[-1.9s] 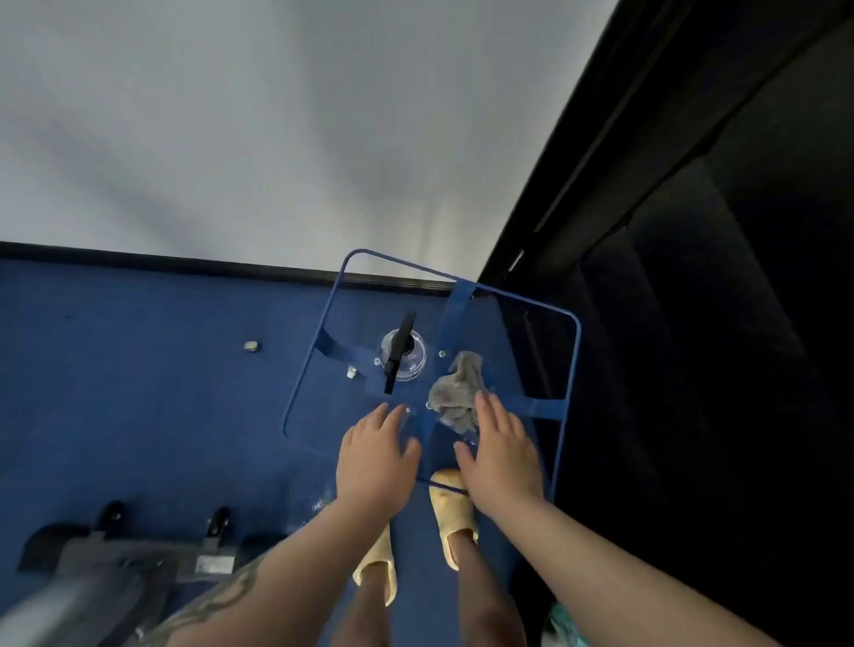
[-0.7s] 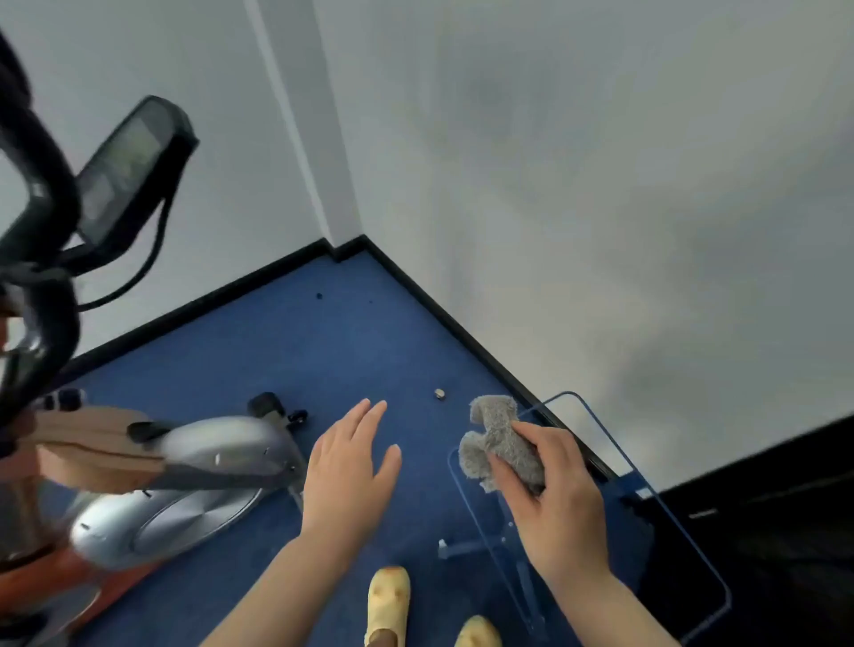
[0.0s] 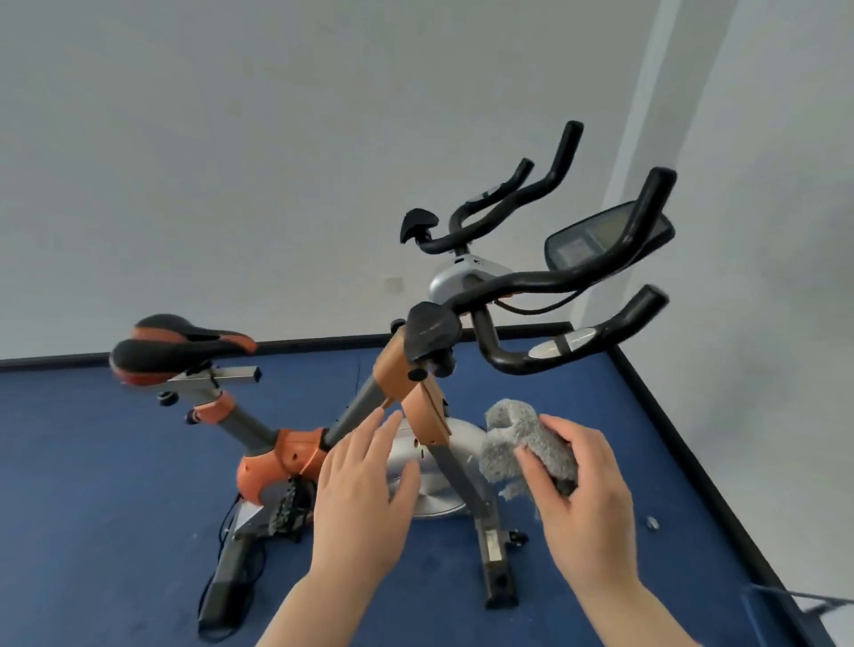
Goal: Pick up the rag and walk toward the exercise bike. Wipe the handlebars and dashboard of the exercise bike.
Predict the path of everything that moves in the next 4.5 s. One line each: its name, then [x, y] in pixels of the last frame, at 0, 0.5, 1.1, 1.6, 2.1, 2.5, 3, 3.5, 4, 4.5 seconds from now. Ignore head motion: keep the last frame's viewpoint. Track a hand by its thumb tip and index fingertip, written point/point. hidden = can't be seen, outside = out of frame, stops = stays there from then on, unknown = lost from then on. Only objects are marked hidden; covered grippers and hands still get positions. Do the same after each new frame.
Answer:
gray fluffy rag: [522, 444] [461, 369] [428, 315] [427, 325] [410, 312] [415, 310] [411, 331] [441, 326] [419, 304] [443, 323]
left hand: [413, 463]/[399, 411] [368, 390]/[372, 349] [394, 330]/[406, 307] [398, 335]/[412, 306] [389, 324]/[409, 306] [389, 325]/[409, 319] [391, 327]/[410, 319] [395, 326]/[408, 305] [399, 317]/[414, 304] [406, 327]/[411, 291]
right hand: [523, 457]/[540, 420] [461, 375]/[482, 350] [423, 318]/[430, 301] [425, 342]/[426, 332] [408, 329]/[408, 309] [403, 330]/[413, 311] [406, 354]/[406, 345] [450, 353]/[444, 333] [413, 307]/[419, 289] [443, 322]/[449, 318]

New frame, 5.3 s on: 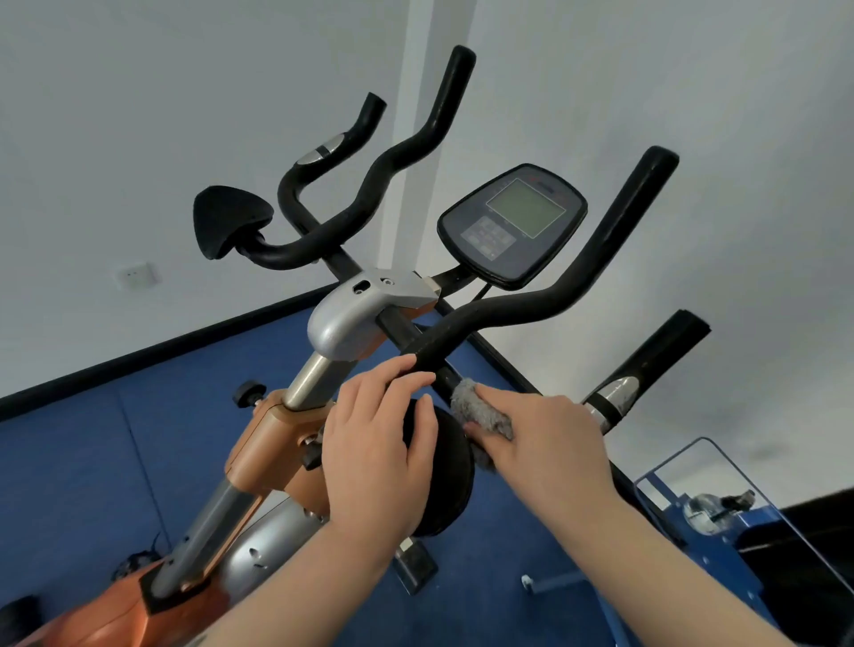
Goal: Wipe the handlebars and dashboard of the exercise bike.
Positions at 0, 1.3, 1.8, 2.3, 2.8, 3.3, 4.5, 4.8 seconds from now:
gray fluffy rag: [480, 414] [634, 383] [654, 366] [688, 336] [619, 414] [518, 444] [487, 428] [494, 409]
left hand: [422, 396]/[431, 376] [595, 438]/[608, 405] [594, 429]/[602, 410] [594, 432]/[594, 407] [478, 391]/[485, 356] [410, 392]/[425, 371] [385, 389]/[389, 380] [376, 392]/[381, 391]
right hand: [461, 416]/[465, 393] [661, 395]/[627, 375] [677, 339]/[648, 338] [700, 338]/[715, 311] [625, 408]/[620, 391] [538, 470]/[524, 428] [486, 430]/[482, 404] [476, 388]/[478, 375]

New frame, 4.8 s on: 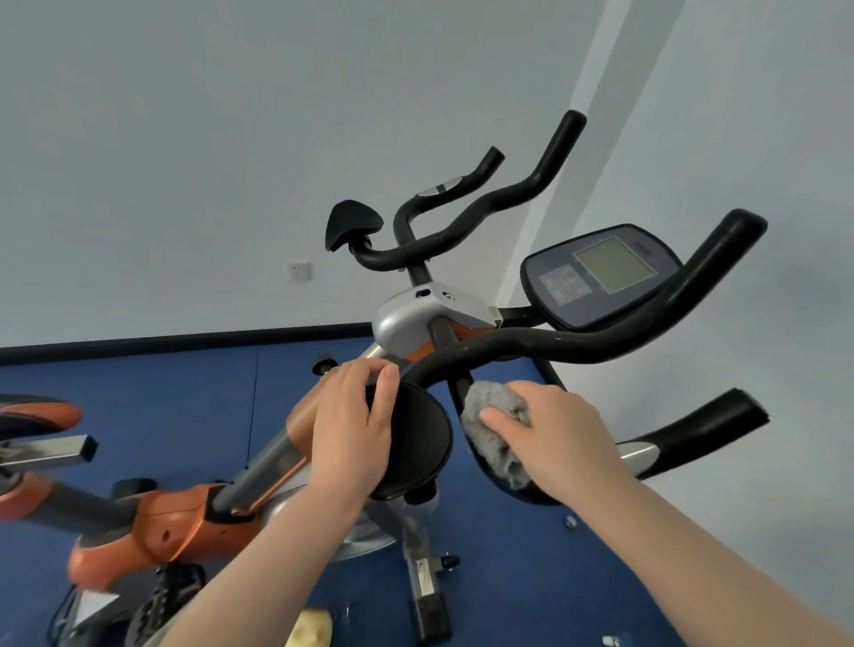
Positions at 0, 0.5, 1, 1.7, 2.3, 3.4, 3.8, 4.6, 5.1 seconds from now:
gray fluffy rag: [494, 427] [418, 372] [478, 342] [518, 331] [586, 337] [765, 231] [769, 298] [670, 311] [687, 255]
left hand: [387, 366]/[397, 373] [378, 367]/[387, 384] [405, 361]/[414, 359] [438, 347]/[451, 335] [497, 333]/[516, 315] [564, 326]/[590, 323] [558, 327]/[588, 321] [559, 330]/[585, 325] [554, 329]/[580, 326]
right hand: [480, 398]/[491, 393] [424, 374]/[397, 367] [504, 338]/[471, 330] [543, 326]/[508, 305] [612, 359]/[586, 325] [770, 219]/[776, 193] [787, 275]/[770, 281] [678, 313]/[660, 309] [700, 294]/[660, 279]

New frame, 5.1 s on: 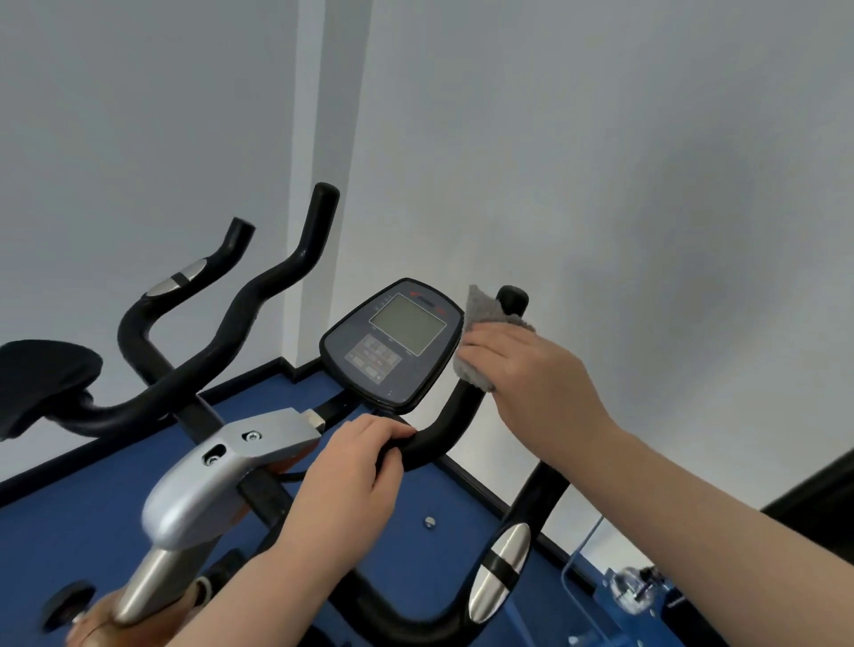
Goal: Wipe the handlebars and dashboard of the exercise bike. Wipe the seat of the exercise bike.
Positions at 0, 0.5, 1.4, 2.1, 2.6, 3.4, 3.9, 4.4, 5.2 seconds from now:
gray fluffy rag: [484, 336] [433, 423] [292, 507] [271, 508] [265, 509] [296, 434] [311, 586] hidden hidden
left hand: [398, 444]/[419, 429] [314, 444]/[333, 435] [221, 606]/[236, 565] [227, 602]/[244, 582] [229, 607]/[249, 586] [222, 608]/[247, 584] outside unknown
right hand: [506, 371]/[471, 363] [417, 462]/[405, 449] [274, 552]/[248, 546] [256, 536]/[249, 510] [246, 515]/[239, 499] [304, 393]/[289, 389] [302, 584]/[298, 521] unknown

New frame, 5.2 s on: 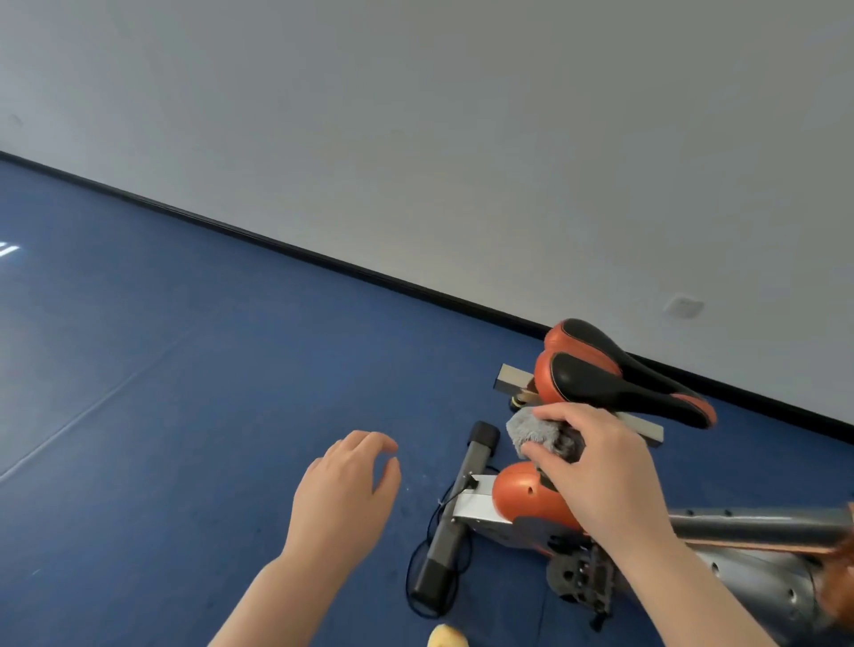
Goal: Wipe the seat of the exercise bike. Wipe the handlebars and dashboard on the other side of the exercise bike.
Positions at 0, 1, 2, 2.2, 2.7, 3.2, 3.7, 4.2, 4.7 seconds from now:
gray fluffy rag: [539, 435] [462, 219] [675, 208] [712, 204] [847, 245] outside outside outside outside
left hand: [390, 453]/[397, 446] [407, 201]/[415, 205] [639, 188]/[647, 192] [693, 178]/[700, 182] [804, 219]/[808, 225] outside outside outside outside
right hand: [526, 454]/[531, 419] [452, 229]/[458, 211] [664, 211]/[679, 202] [702, 206]/[719, 198] [838, 243]/outside outside outside outside outside

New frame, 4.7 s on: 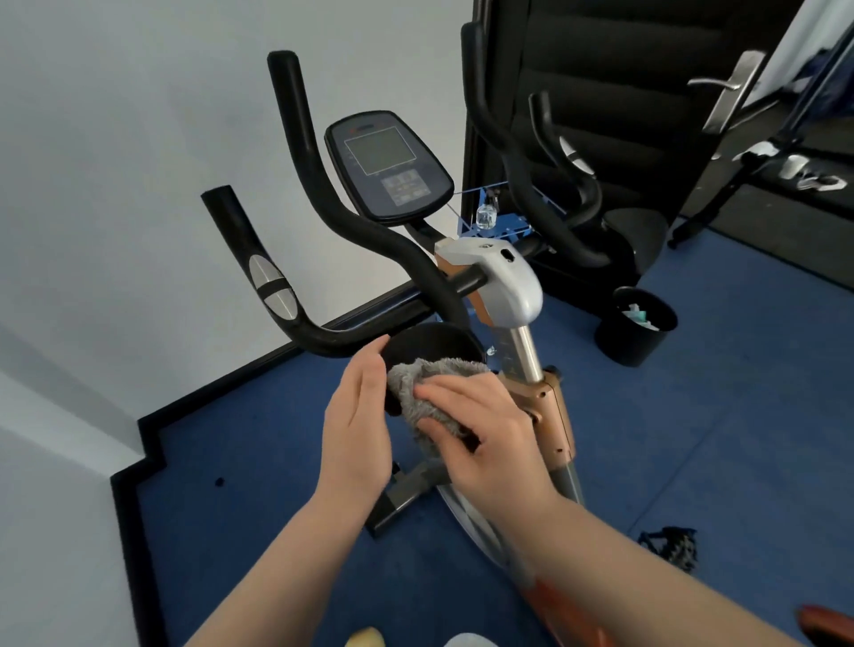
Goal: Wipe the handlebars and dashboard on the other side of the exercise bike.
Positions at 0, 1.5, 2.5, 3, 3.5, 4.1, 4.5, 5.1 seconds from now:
gray fluffy rag: [434, 395] [515, 316] [427, 258] [341, 213] [344, 207] [279, 38] [312, 66] [317, 175]
left hand: [371, 357]/[394, 333] [396, 366]/[394, 326] [389, 262]/[377, 253] [267, 217]/[245, 185] [257, 206]/[239, 175] [254, 203]/[237, 172] [254, 209]/[239, 176] [254, 210]/[242, 182]
right hand: [424, 416]/[417, 382] [510, 307]/[518, 281] [423, 269]/[416, 241] [340, 219]/[326, 199] [342, 217]/[329, 189] [282, 38]/outside [311, 57]/[305, 25] [320, 177]/[301, 155]

